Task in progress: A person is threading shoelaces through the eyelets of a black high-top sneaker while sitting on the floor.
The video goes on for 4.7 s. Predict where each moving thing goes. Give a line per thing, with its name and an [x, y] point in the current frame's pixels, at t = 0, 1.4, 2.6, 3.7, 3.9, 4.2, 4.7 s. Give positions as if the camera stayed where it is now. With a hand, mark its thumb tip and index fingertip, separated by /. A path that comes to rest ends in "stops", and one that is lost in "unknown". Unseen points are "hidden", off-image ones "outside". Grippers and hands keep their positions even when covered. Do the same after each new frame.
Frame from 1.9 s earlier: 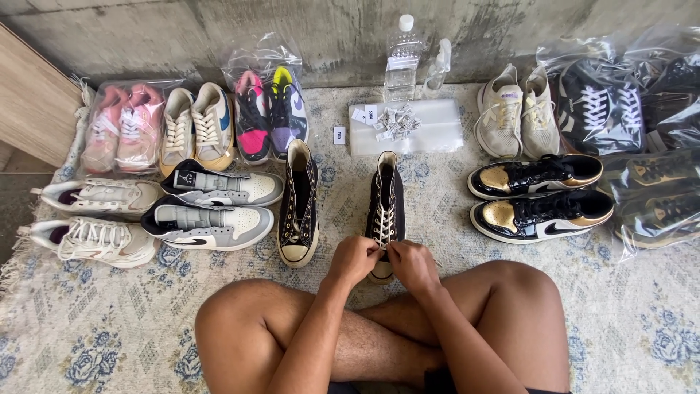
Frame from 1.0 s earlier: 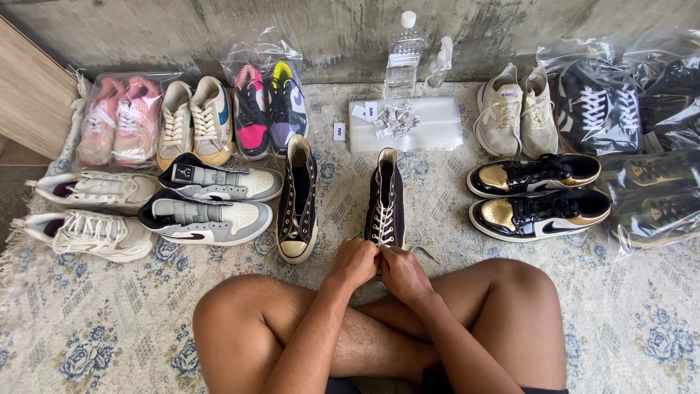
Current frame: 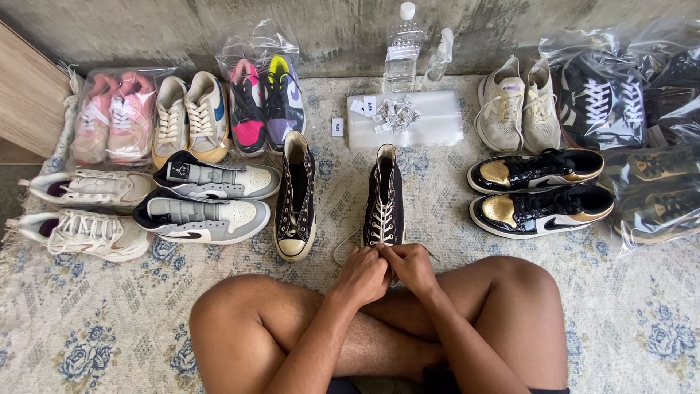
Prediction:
white shoelace: [383, 232] [382, 227] [380, 227] [375, 221] stops
left hand: [385, 276]/[376, 270] [384, 227]/[382, 245] [373, 220]/[374, 228] [357, 200]/[357, 209] [354, 194]/[353, 202] [352, 191]/[350, 199] [356, 207]/[360, 211]
right hand: [384, 247]/[380, 263] [379, 247]/[371, 260] [378, 246]/[380, 247] [375, 246]/[368, 258] [374, 249]/[368, 262] [377, 253]/[372, 268] [373, 261]/[372, 278]

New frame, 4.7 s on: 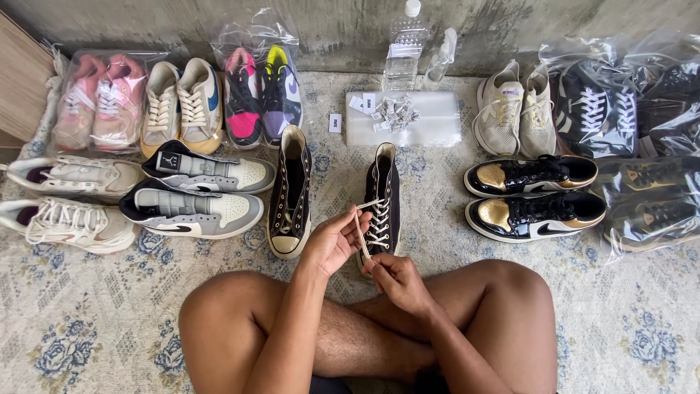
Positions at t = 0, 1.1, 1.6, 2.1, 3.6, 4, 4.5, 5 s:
left hand: [353, 207]/[358, 210] [382, 242]/[384, 236] [375, 230]/[378, 225] [373, 219]/[373, 214] [327, 201]/[325, 196] [320, 193]/[319, 189] [318, 188]/[318, 186] [317, 186]/[317, 183]
right hand: [370, 262]/[368, 279] [375, 254]/[375, 278] [373, 258]/[371, 275] [375, 247]/[375, 240] [389, 255]/[386, 266] [399, 261]/[394, 268] [410, 264]/[408, 263] [411, 262]/[408, 257]

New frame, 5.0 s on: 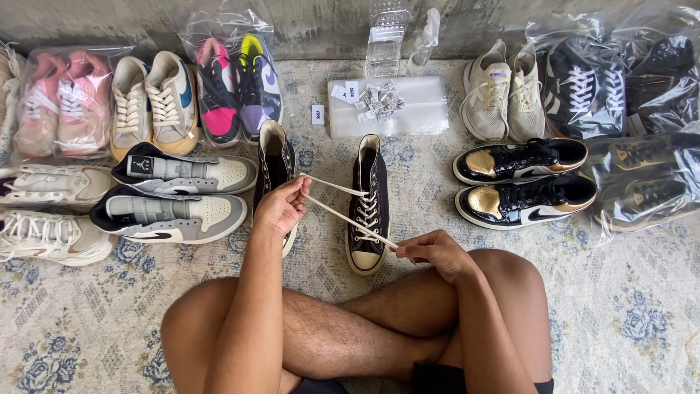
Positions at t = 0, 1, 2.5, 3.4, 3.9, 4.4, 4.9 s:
white shoelace: [355, 216] [370, 217] stops
left hand: [302, 179]/[302, 176] [364, 252]/[366, 249] [368, 223]/[365, 221] [352, 224]/[350, 225] [335, 205]/[335, 208] stops
right hand: [402, 253]/[399, 248] [399, 220]/[398, 228] [377, 218]/[378, 218] [389, 217]/[385, 218] [401, 207]/[396, 210] stops

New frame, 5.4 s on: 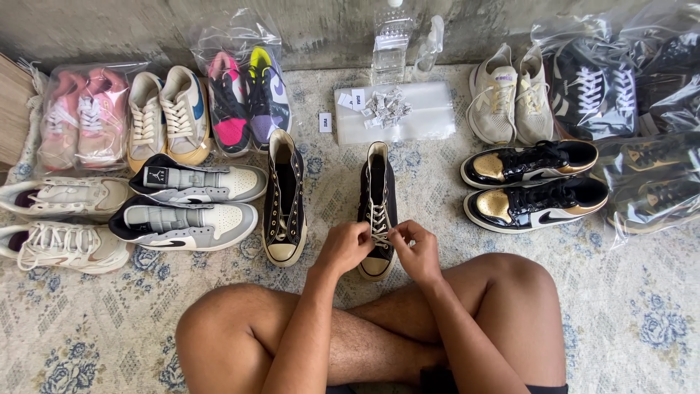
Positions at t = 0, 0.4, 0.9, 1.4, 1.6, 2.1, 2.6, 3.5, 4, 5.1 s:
white shoelace: [380, 228] [378, 225] [375, 232] [364, 206] [373, 220] [378, 226] stops
left hand: [368, 244]/[367, 246] [371, 233]/[362, 210] [382, 221]/[385, 209] [382, 212]/[386, 207] [378, 209]/[383, 206] [375, 211]/[379, 209] [367, 201]/[372, 200] [359, 198]/[363, 195] [346, 196]/[352, 194] [330, 192]/[338, 191]
right hand: [394, 232]/[391, 236] [388, 236]/[388, 243] [363, 224]/[359, 229] [320, 157]/[307, 155] [354, 157]/[346, 149] [391, 222]/[377, 201] [398, 230]/[390, 209] [401, 238]/[397, 238] [402, 244]/[401, 243] [402, 250]/[411, 249]

